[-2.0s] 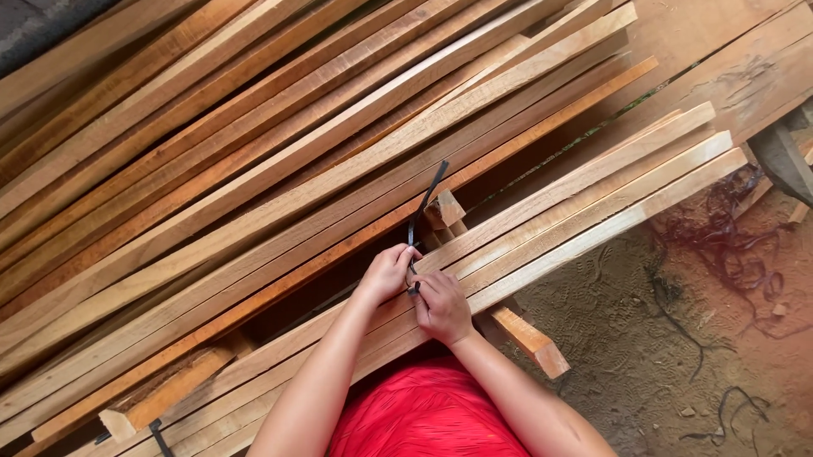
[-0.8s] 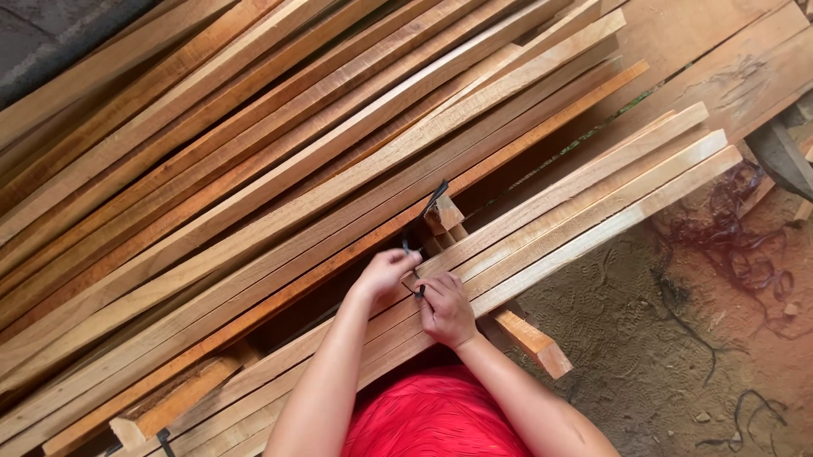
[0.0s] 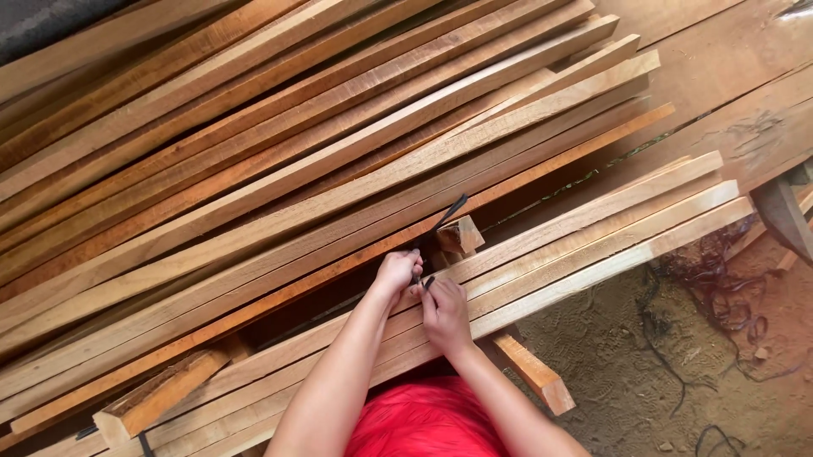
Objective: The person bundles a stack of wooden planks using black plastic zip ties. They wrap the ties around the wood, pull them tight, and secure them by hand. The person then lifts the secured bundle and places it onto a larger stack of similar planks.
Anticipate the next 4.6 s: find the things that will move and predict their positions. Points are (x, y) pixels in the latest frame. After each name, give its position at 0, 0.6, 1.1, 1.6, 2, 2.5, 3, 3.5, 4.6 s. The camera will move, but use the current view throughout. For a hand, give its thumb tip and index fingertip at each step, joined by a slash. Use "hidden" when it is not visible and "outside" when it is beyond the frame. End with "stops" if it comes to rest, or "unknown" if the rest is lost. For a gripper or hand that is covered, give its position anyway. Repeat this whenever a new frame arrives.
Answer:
black plastic tie: (420, 277) (417, 287) (418, 259) (411, 258) (421, 260) (421, 264) (425, 263) stops
left hand: (418, 247)/(423, 261) (408, 256)/(414, 260) (404, 242)/(412, 253) (409, 248)/(413, 253) (413, 271)/(421, 254) (408, 268)/(411, 262) (416, 271)/(423, 265) (416, 262)/(419, 261) (420, 264)/(422, 263)
right hand: (420, 290)/(418, 294) (421, 314)/(419, 307) (415, 263)/(414, 258) (414, 268)/(414, 261) (416, 263)/(415, 265) (415, 267)/(415, 266) (421, 257)/(424, 267) (418, 270)/(421, 267) (425, 269)/(425, 277)

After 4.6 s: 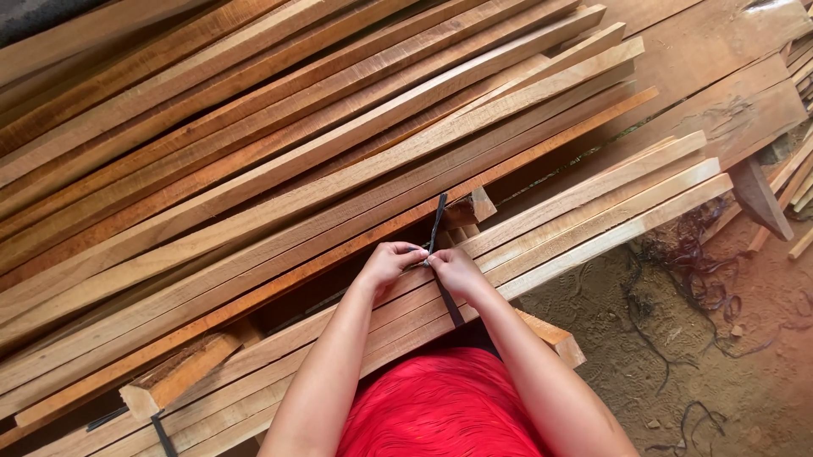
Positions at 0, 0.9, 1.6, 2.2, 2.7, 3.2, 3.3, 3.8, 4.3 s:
left hand: (423, 253)/(424, 252) (422, 236)/(415, 239) (425, 242)/(421, 252) (420, 245)/(418, 251) (412, 246)/(416, 249) (414, 236)/(411, 244) (415, 233)/(412, 243) (416, 234)/(417, 248) (414, 290)/(399, 267)
right hand: (428, 257)/(428, 266) (428, 269)/(436, 280) (429, 277)/(435, 278) (432, 274)/(436, 272) (432, 275)/(436, 273) (434, 263)/(424, 264) (436, 262)/(427, 271) (439, 265)/(437, 278) (429, 263)/(433, 256)

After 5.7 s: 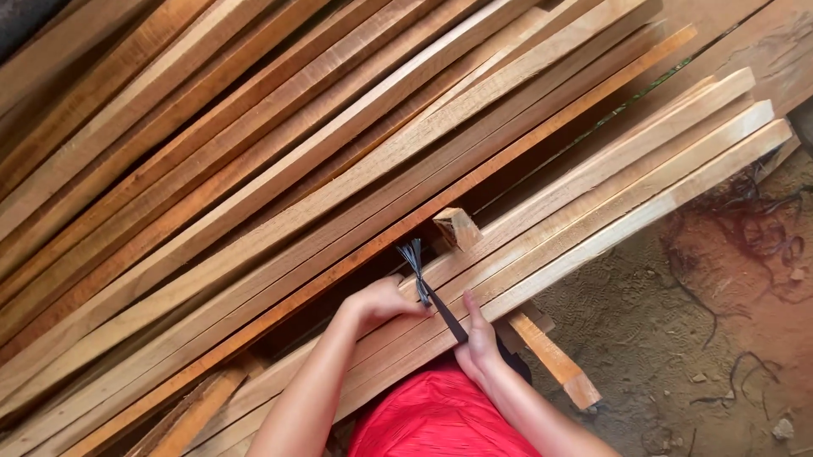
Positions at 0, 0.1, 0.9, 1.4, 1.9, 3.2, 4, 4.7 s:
bundle of wooden planks: (404, 330) (404, 331) (380, 339) (383, 334) (362, 337) (371, 330) (389, 388) (398, 378)
left hand: (427, 317)/(408, 290) (424, 315)/(412, 293) (394, 359)/(376, 334) (395, 354)/(389, 332) (358, 400)/(305, 426) (299, 409)/(321, 371) (371, 417)/(316, 398) (367, 422)/(336, 391)
right hand: (469, 293)/(455, 292) (467, 295)/(455, 292) (370, 349)/(370, 316) (334, 337)/(380, 300) (322, 357)/(341, 303) (324, 378)/(338, 312) (383, 403)/(377, 354) (395, 417)/(380, 371)

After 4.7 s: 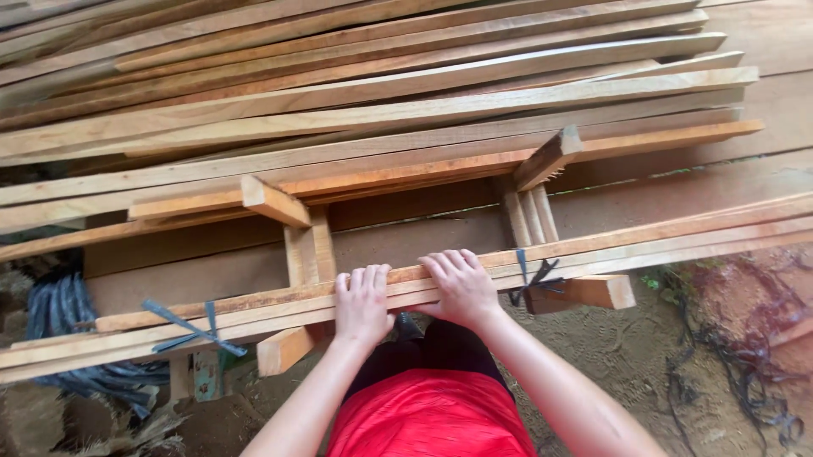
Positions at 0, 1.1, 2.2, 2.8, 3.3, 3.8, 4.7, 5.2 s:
bundle of wooden planks: (438, 282) (468, 283) (420, 301) (422, 293) (395, 298) (341, 314) (345, 315) (432, 303)
left hand: (390, 313)/(384, 266) (553, 243)/(528, 256) (427, 297)/(425, 273) (431, 302)/(423, 267) (326, 293)/(309, 275) (177, 363)/(208, 334) (192, 386)/(215, 351) (394, 331)/(396, 322)
right hand: (421, 311)/(431, 262) (539, 262)/(514, 262) (394, 264)/(410, 278) (396, 280)/(420, 299) (343, 285)/(347, 274) (185, 331)/(215, 320) (205, 318)/(233, 311) (406, 282)/(431, 284)

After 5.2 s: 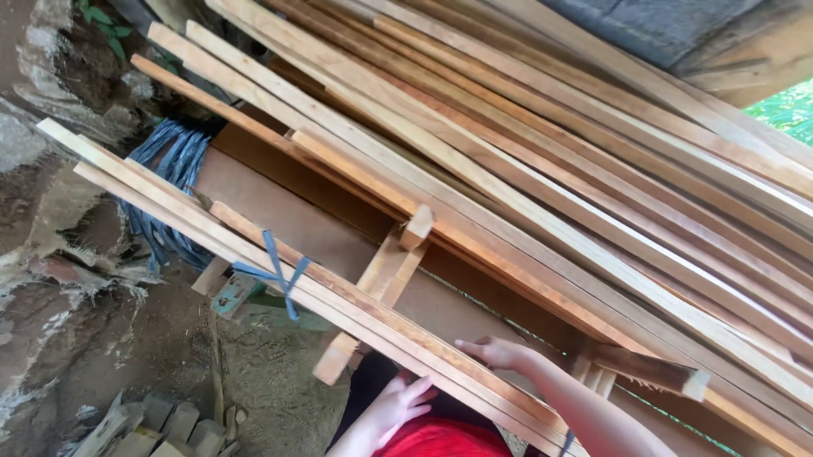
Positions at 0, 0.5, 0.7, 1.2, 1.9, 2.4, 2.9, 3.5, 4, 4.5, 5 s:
bundle of wooden planks: (464, 378) (468, 384) (471, 379) (463, 359) (454, 362) (477, 382) (491, 395) (492, 397) (500, 390) (462, 365) (457, 363)
left hand: (426, 378)/(424, 366) (442, 364)/(442, 359) (448, 359)/(440, 359) (432, 352)/(427, 348) (417, 381)/(405, 389) (579, 425)/(574, 385) (579, 434)/(547, 385) (507, 449)/(564, 405) (485, 437)/(521, 379) (453, 402)/(482, 380) (466, 405)/(494, 377)
right hand: (457, 343)/(465, 357) (457, 344)/(448, 376) (462, 336)/(458, 363) (465, 330)/(487, 343) (492, 334)/(494, 334) (530, 453)/(500, 433) (552, 439)/(514, 423) (559, 437)/(520, 415) (518, 429)/(513, 432) (469, 324)/(481, 343) (464, 318)/(474, 333)

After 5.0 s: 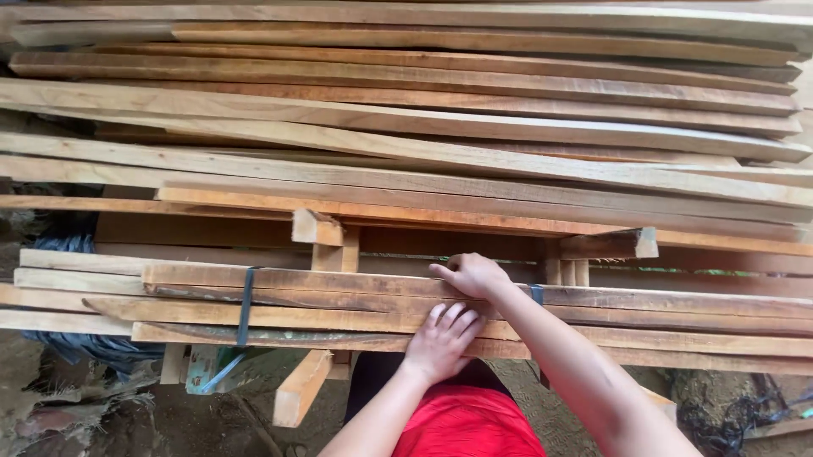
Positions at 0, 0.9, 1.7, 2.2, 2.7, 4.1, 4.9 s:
bundle of wooden planks: (445, 317) (403, 329) (391, 338) (429, 327) (453, 329) (460, 364) (471, 345)
left hand: (469, 351)/(480, 315) (195, 332)/(223, 330) (199, 335)/(219, 338) (386, 317)/(377, 289) (420, 277)/(409, 282) (444, 375)/(424, 319) (566, 331)/(532, 339)
right hand: (431, 274)/(453, 281) (216, 304)/(269, 301) (226, 299)/(236, 271) (466, 295)/(484, 278) (469, 289)/(495, 299) (475, 396)/(513, 352) (576, 349)/(540, 332)

